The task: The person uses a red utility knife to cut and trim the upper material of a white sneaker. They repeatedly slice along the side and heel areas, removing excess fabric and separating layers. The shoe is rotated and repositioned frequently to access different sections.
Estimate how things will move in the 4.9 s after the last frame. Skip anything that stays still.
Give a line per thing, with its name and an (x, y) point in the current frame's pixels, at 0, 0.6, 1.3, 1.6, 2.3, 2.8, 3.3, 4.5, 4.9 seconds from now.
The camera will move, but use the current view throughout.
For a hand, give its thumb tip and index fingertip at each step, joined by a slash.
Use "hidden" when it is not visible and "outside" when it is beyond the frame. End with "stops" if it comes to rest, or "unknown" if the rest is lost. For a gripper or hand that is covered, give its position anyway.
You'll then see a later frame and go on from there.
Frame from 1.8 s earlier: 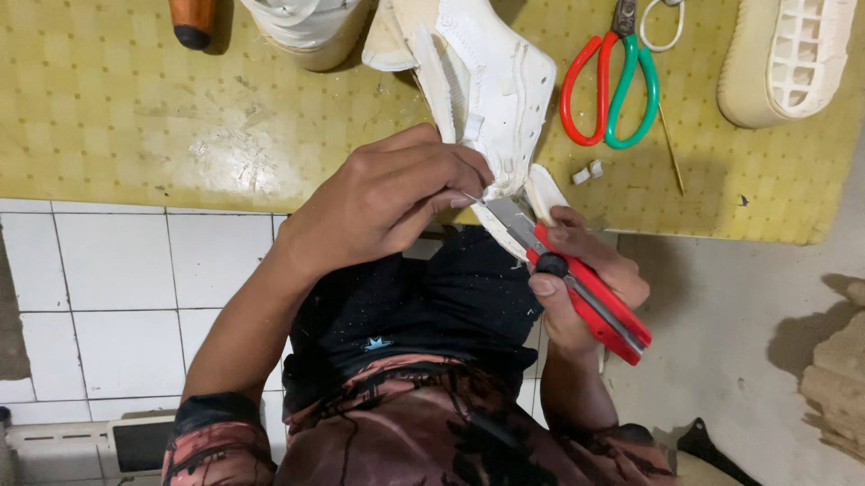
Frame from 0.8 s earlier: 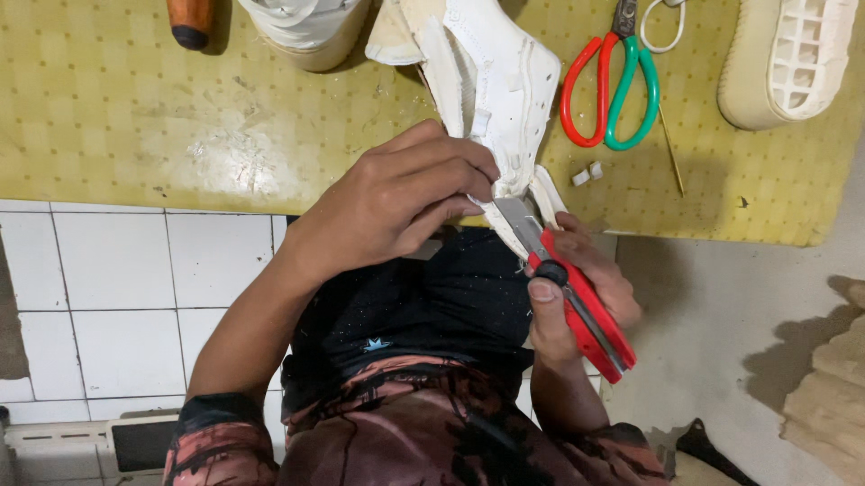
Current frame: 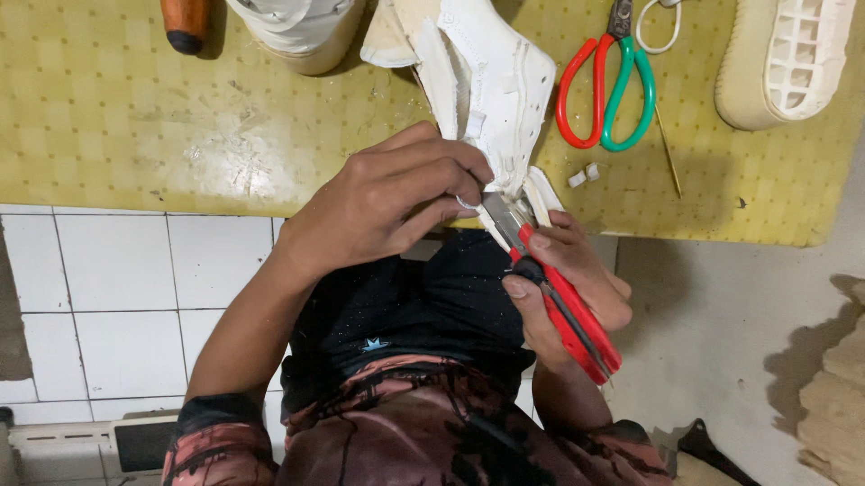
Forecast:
red utility knife: (557, 293) (556, 297) (532, 302) (542, 306) (537, 306) (533, 309) (535, 303) stops
left hand: (473, 208)/(472, 210) (468, 206)/(468, 211) (466, 201)/(465, 214) (459, 198)/(460, 217) (463, 201)/(465, 216) (467, 200)/(465, 214) (461, 200)/(461, 218) (473, 200)/(472, 212) (473, 198)/(469, 213)
right hand: (514, 283)/(537, 253) (513, 287)/(533, 260) (494, 286)/(514, 266) (502, 295)/(528, 267) (498, 297)/(527, 270) (493, 296)/(521, 274) (499, 292)/(524, 271) stops

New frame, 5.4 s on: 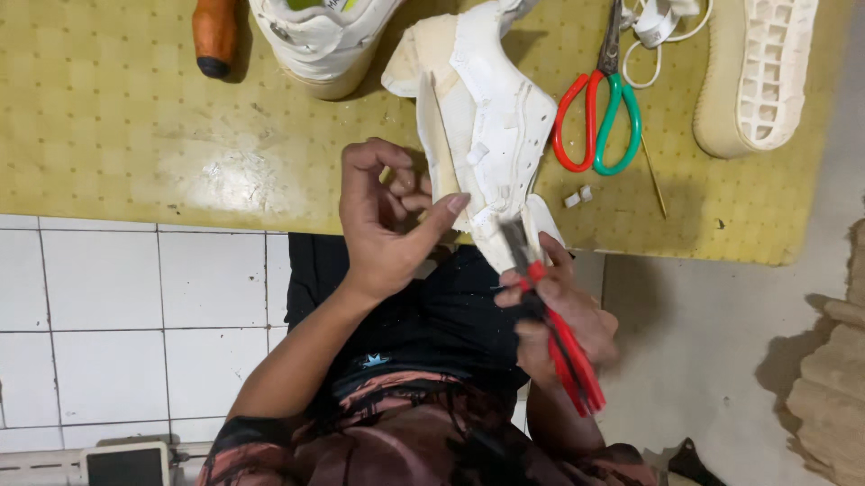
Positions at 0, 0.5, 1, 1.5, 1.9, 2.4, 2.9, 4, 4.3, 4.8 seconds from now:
red utility knife: (554, 321) (541, 218) (512, 228) (564, 202) (518, 223) (522, 239) (498, 280) (651, 279) (643, 221) (592, 297)
white sneaker upper without sole: (484, 135) (458, 135) (437, 144) (451, 165) (436, 170) (424, 176) (427, 166) (451, 167) (455, 180) (445, 186)
left hand: (458, 203)/(409, 170) (446, 202)/(413, 137) (440, 220)/(425, 163) (437, 223)/(417, 167) (450, 217)/(424, 205) (397, 212)/(397, 208) (382, 207)/(378, 214) (466, 259)/(478, 221) (450, 195)/(406, 161) (414, 253)/(369, 260)
right hand: (531, 316)/(525, 288) (479, 196)/(514, 185) (459, 191)/(496, 180) (502, 170)/(553, 150) (450, 199)/(495, 176) (506, 244)/(477, 191) (441, 247)/(434, 232) (578, 233)/(633, 238) (606, 194)/(635, 192) (538, 287)/(604, 262)

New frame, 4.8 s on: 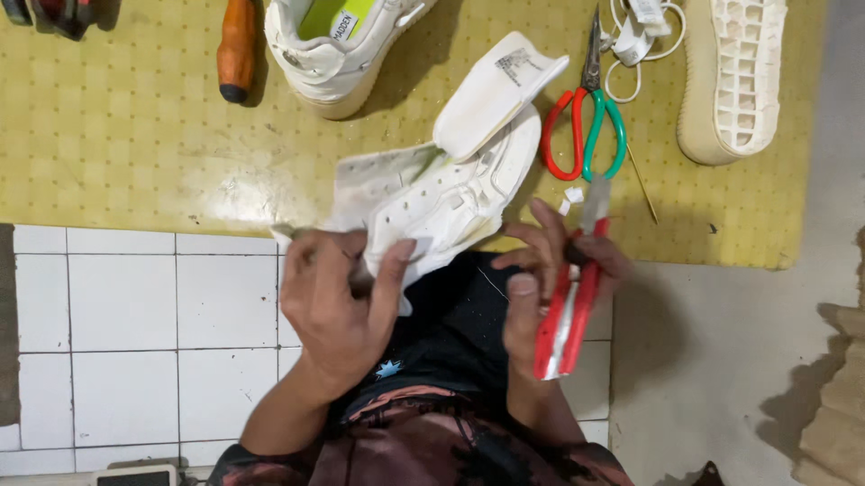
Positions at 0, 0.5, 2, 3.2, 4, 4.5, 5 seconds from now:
red utility knife: (572, 288) (503, 271) (518, 256) (517, 255) (521, 243) (525, 239) (515, 250)
white sneaker upper without sole: (432, 189) (393, 215) (404, 218) stops
left hand: (407, 251)/(367, 258) (401, 271)/(411, 232) (391, 296)/(414, 203) (376, 288)/(390, 204) (370, 277)/(381, 202) (377, 280)/(386, 201) (373, 272)/(381, 196)
right hand: (521, 280)/(583, 256) (444, 251)/(503, 246) (471, 234)/(523, 222) (466, 241)/(514, 226) (467, 233)/(518, 211) (466, 219)/(516, 202) (449, 242)/(508, 211)

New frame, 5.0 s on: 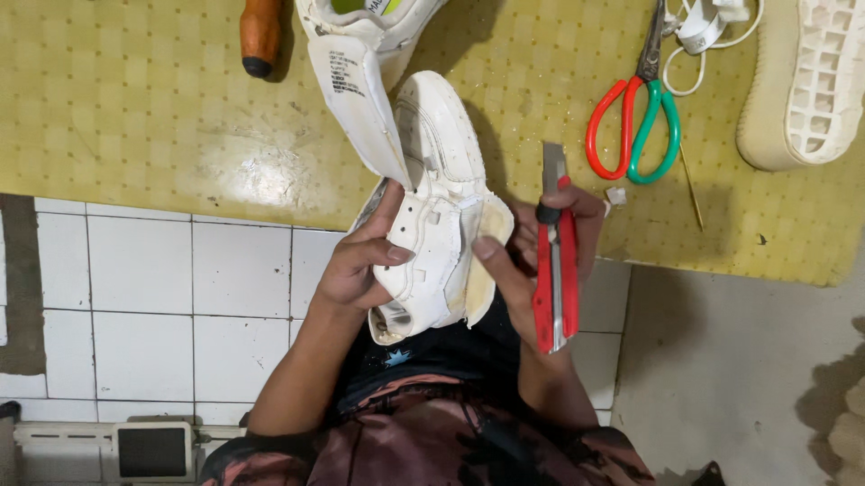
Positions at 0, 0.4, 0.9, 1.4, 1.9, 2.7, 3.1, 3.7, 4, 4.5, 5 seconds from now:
red utility knife: (556, 257) (554, 281) (557, 283) (563, 286) (565, 289) (506, 326) (483, 335) (559, 272) (582, 265) (586, 265) (651, 330)
white sneaker upper without sole: (432, 212) (432, 215) (436, 216) (434, 213) (434, 210) (418, 208) (416, 206) (441, 223) (438, 219) (441, 227) (454, 250)
left hand: (395, 261)/(407, 181) (400, 261)/(413, 165) (403, 259)/(419, 160) (405, 258)/(420, 159) (401, 255)/(419, 157) (376, 245)/(395, 161) (372, 243)/(400, 159) (414, 287)/(418, 174) (410, 287)/(423, 179) (423, 321)/(444, 206) (492, 339)/(490, 250)
right hand: (484, 243)/(551, 213) (490, 277)/(547, 243) (496, 276)/(551, 241) (497, 284)/(555, 247) (501, 287)/(557, 251) (443, 320)/(500, 314) (426, 326)/(471, 323) (465, 261)/(567, 228) (490, 239)/(577, 211) (532, 241)/(594, 229) (587, 309)/(662, 319)

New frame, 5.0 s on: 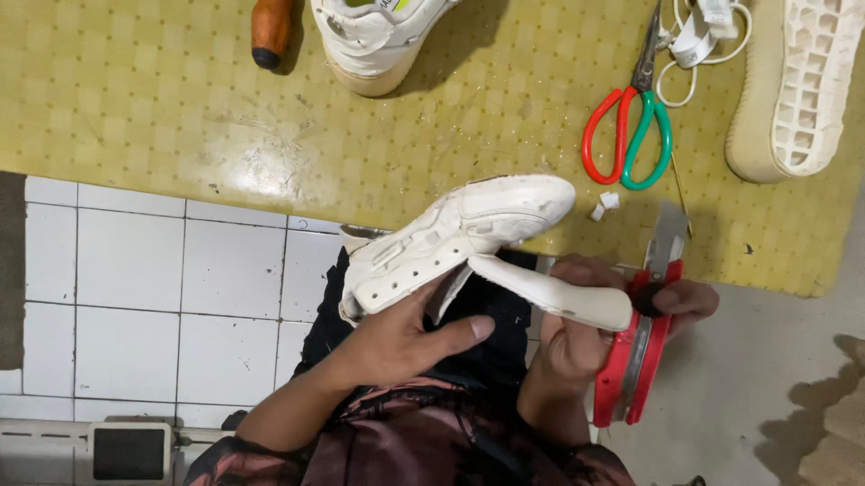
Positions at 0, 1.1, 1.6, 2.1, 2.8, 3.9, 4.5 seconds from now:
red utility knife: (642, 324) (580, 331) (582, 324) (619, 351) (497, 404) (499, 397) (497, 391)
white sneaker upper without sole: (453, 243) (456, 244) (441, 262) (424, 258) (436, 262) (444, 259) (443, 262)
left hand: (487, 331)/(488, 245) (479, 327)/(490, 267) (422, 303)/(407, 236) (405, 309)/(371, 249) (433, 319)/(420, 266) stops
right hand: (581, 303)/(653, 315) (513, 310)/(579, 306) (528, 311)/(579, 303) (627, 370)/(684, 332) (457, 442)/(485, 374) (463, 413)/(481, 384) (459, 413)/(475, 381)

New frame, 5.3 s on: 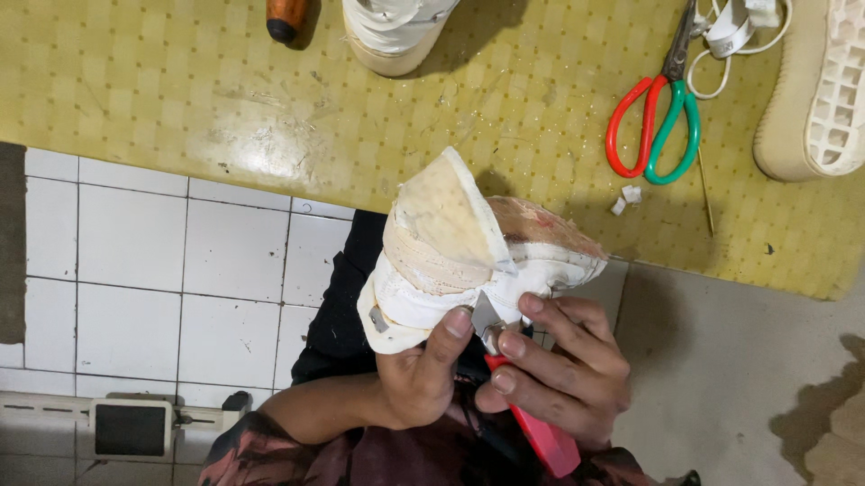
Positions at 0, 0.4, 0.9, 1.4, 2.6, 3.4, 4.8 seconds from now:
red utility knife: (527, 394) (530, 395) (538, 395) (522, 395) (537, 398) (549, 397) (528, 396)
left hand: (462, 319)/(458, 269) (462, 317)/(468, 268) (455, 296)/(455, 222) (455, 302)/(461, 240) (457, 300)/(448, 235) (486, 305)/(481, 252) (483, 313)/(481, 262)
right hand: (483, 401)/(500, 377) (491, 400)/(508, 380) (495, 420)/(513, 385) (484, 412)/(508, 390) (500, 410)/(526, 378) (523, 399)/(537, 348) (489, 407)/(515, 384)

